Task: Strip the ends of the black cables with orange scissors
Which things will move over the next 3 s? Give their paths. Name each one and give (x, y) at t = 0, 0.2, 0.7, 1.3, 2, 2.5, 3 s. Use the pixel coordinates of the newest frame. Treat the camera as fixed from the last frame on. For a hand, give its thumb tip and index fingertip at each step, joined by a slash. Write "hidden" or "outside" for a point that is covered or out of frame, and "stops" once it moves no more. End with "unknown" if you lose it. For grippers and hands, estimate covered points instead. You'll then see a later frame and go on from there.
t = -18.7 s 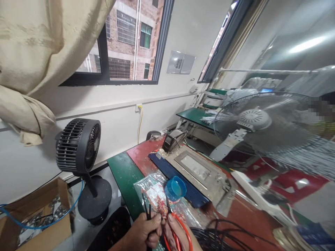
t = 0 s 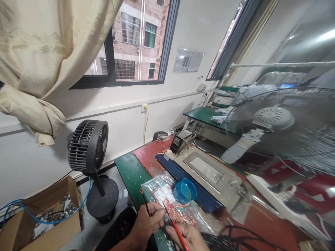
orange-handled scissors: hidden (185, 220) (181, 222) (180, 229) (178, 221) stops
bunch of black cables: (149, 211) (150, 214) (151, 217) stops
left hand: (166, 209)/(163, 214) (168, 217)/(168, 219) (170, 221)/(170, 228) (170, 223)/(168, 237) (167, 216)/(166, 226) (166, 214)/(165, 224) (168, 218)/(167, 229)

